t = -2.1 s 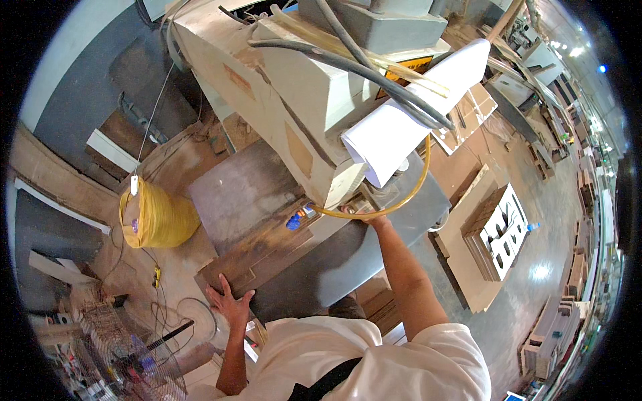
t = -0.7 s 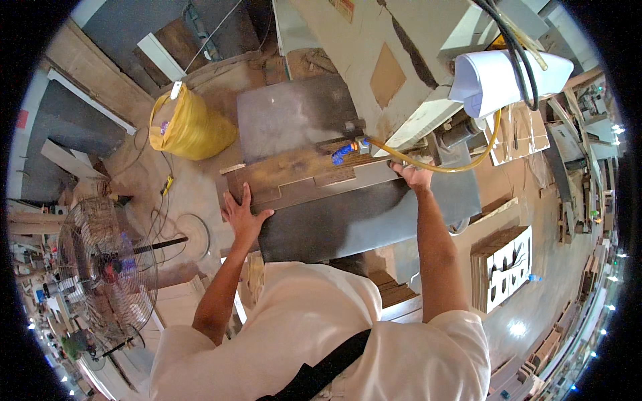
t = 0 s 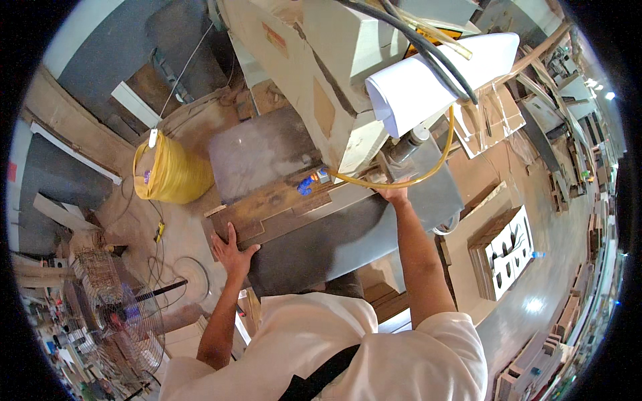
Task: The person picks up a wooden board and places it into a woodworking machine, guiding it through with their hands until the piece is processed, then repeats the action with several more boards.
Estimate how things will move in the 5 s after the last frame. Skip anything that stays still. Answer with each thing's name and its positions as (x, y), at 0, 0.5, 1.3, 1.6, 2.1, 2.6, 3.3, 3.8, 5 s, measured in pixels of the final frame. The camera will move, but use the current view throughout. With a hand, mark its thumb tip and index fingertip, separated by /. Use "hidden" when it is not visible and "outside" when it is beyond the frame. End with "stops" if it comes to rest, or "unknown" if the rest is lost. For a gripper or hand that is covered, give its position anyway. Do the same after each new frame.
dark brown wooden board: (306, 192) (304, 191) (306, 187) (309, 187) (311, 185) (317, 188) (318, 188) (323, 185) (330, 183)
wooden template jig with stop blocks: (311, 212) (309, 210) (312, 208) (313, 208) (314, 205) (317, 207) (316, 209) (319, 208) (327, 204)
right hand: (370, 184)/(384, 160) (372, 182)/(384, 157) (336, 213)/(357, 193) (306, 213)/(328, 187) (302, 211)/(321, 188) (304, 211)/(322, 191) (310, 211)/(329, 191) (311, 210)/(330, 189) (321, 206)/(339, 185)

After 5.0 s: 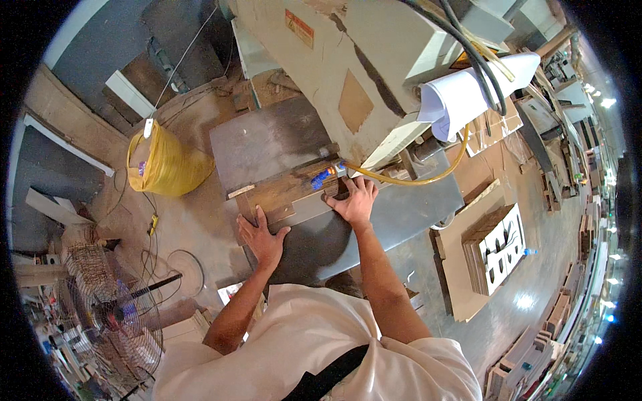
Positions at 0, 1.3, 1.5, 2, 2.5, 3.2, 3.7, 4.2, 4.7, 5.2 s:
dark brown wooden board: (336, 174) (341, 172) (344, 172) (351, 172) (354, 169) (354, 167) (353, 167) (356, 170) (357, 172) (361, 173)
wooden template jig with stop blocks: (333, 195) (340, 195) (343, 193) (348, 192) (349, 189) (348, 190) (349, 189) (351, 189) (353, 191) (358, 190)
left hand: (287, 229)/(257, 206) (298, 223)/(269, 200) (298, 223)/(270, 199) (301, 221)/(272, 198) (304, 221)/(274, 198) (308, 219)/(278, 196) (311, 218)/(282, 195) (313, 218)/(285, 193) (316, 217)/(289, 193) (322, 214)/(294, 190)
right hand: (327, 198)/(345, 178) (339, 193)/(355, 171) (338, 193)/(356, 173) (340, 191)/(360, 172) (344, 190)/(363, 169) (347, 190)/(365, 168) (348, 189)/(367, 165) (351, 189)/(368, 165) (354, 188)/(374, 172) (364, 189)/(379, 169)

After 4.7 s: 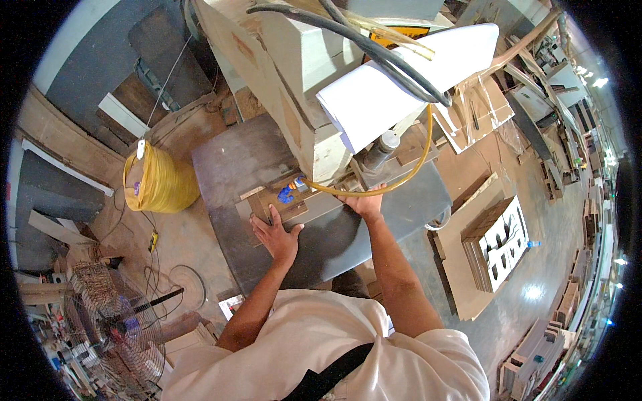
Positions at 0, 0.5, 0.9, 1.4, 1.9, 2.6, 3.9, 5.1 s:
dark brown wooden board: (339, 179) (343, 180) (345, 179) (344, 179) (343, 181) (359, 171) (359, 160) (353, 177)
wooden template jig with stop blocks: (336, 198) (341, 197) (343, 197) (347, 195) (351, 194) (357, 189) (363, 174) (355, 193)
left hand: (301, 227)/(271, 205) (306, 224)/(276, 202) (307, 223)/(278, 201) (312, 222)/(284, 202) (315, 220)/(287, 200) (315, 218)/(286, 197) (298, 207)/(272, 187) (319, 216)/(295, 197)
right hand: (337, 196)/(357, 178) (348, 195)/(363, 174) (351, 193)/(362, 172) (356, 192)/(364, 169) (356, 193)/(367, 167) (354, 187)/(366, 165) (346, 182)/(358, 162) (362, 185)/(372, 171)

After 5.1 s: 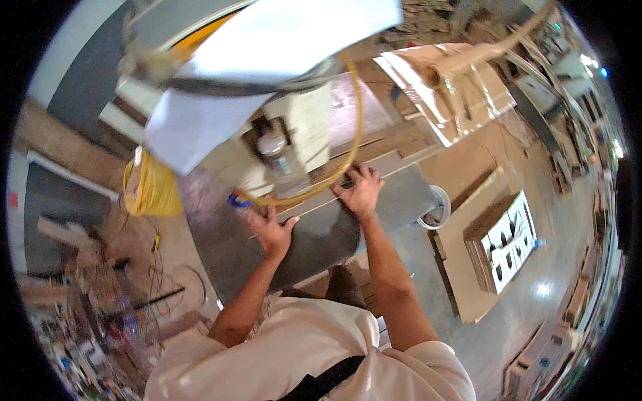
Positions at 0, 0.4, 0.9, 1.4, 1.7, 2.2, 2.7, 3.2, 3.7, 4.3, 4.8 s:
dark brown wooden board: (326, 178) (334, 177) (332, 183) (333, 185) (345, 190) (330, 224) (328, 221) (330, 222) (330, 221) (330, 226) (315, 227)
wooden template jig with stop blocks: (329, 194) (335, 195) (332, 197) (333, 200) (345, 209) (329, 243) (332, 240) (340, 237) (337, 237) (335, 243) (321, 245)
thin wooden offcut strip: hidden hidden hidden hidden hidden (375, 154) (372, 158) (464, 236) (448, 241) hidden hidden
left hand: (294, 220)/(268, 202) (300, 219)/(272, 198) (302, 218)/(277, 193) (302, 218)/(279, 192) (312, 222)/(291, 192) (282, 261)/(255, 233) (271, 272)/(240, 247) (265, 271)/(234, 247) (267, 267)/(233, 241) (269, 272)/(236, 247) (270, 271)/(237, 249)
right hand: (337, 186)/(347, 170) (341, 189)/(353, 174) (346, 193)/(360, 175) (348, 196)/(363, 181) (362, 207)/(377, 193) (343, 238)/(354, 224) (350, 168)/(346, 155) (469, 237)/(469, 239) (456, 251)/(458, 252) (441, 216)/(444, 214) (410, 204)/(418, 194)

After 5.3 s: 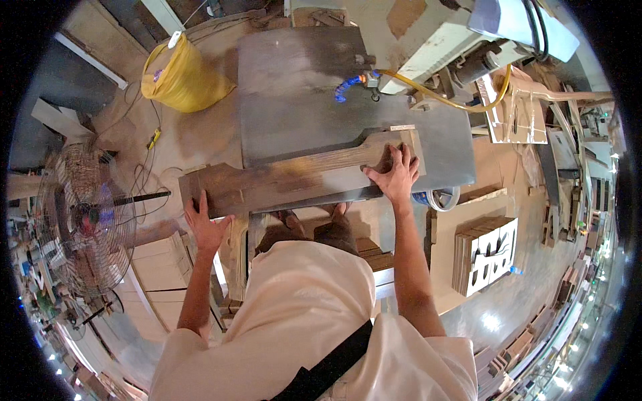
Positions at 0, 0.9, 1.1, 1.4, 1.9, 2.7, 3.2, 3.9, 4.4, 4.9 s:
dark brown wooden board: (303, 168) (307, 148) (306, 144) (309, 148) (326, 164) (336, 171) (331, 158) (334, 116) (376, 99) (399, 115)
wooden template jig with stop blocks: (306, 190) (315, 167) (313, 162) (315, 166) (336, 179) (350, 185) (346, 174) (342, 135) (373, 118) (390, 133)
right hand: (370, 171)/(393, 148) (375, 134)/(398, 109) (377, 132)/(400, 107) (377, 131)/(398, 105) (387, 125)/(397, 97) (393, 109)/(397, 94) (392, 102)/(394, 94) (411, 105)/(422, 92) (438, 127)/(457, 117) (451, 170)/(470, 169)

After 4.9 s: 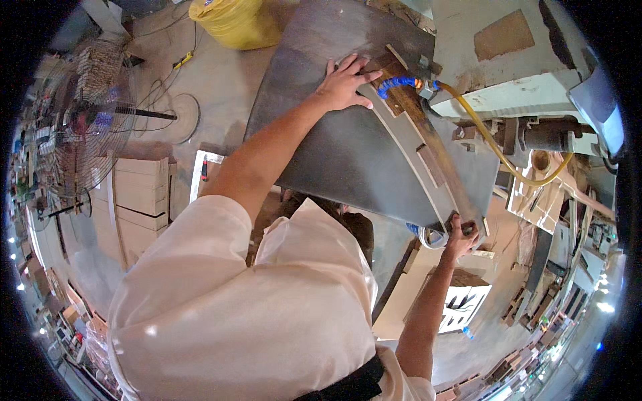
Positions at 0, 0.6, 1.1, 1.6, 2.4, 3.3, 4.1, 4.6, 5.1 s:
dark brown wooden board: (433, 140) (430, 155) (427, 161) (423, 163) (419, 163) (335, 156) (338, 151) (333, 155) (338, 178)
wooden template jig with stop blocks: (416, 153) (408, 164) (404, 167) (402, 167) (398, 167) (335, 174) (331, 171) (356, 178) (356, 178)
left hand: (371, 107)/(381, 74) (376, 110)/(386, 82) (375, 110)/(381, 83) (375, 108)/(386, 81) (371, 110)/(380, 85) (260, 108)/(258, 89) (282, 141)/(289, 112) (267, 135)/(263, 114) (266, 144)/(261, 117)
right hand: (457, 218)/(474, 225) (440, 240)/(458, 252) (431, 247)/(448, 260) (423, 250)/(439, 266) (416, 253)/(432, 269) (377, 200)/(414, 200) (383, 195)/(418, 193) (417, 201)/(460, 209) (435, 238)/(454, 242)

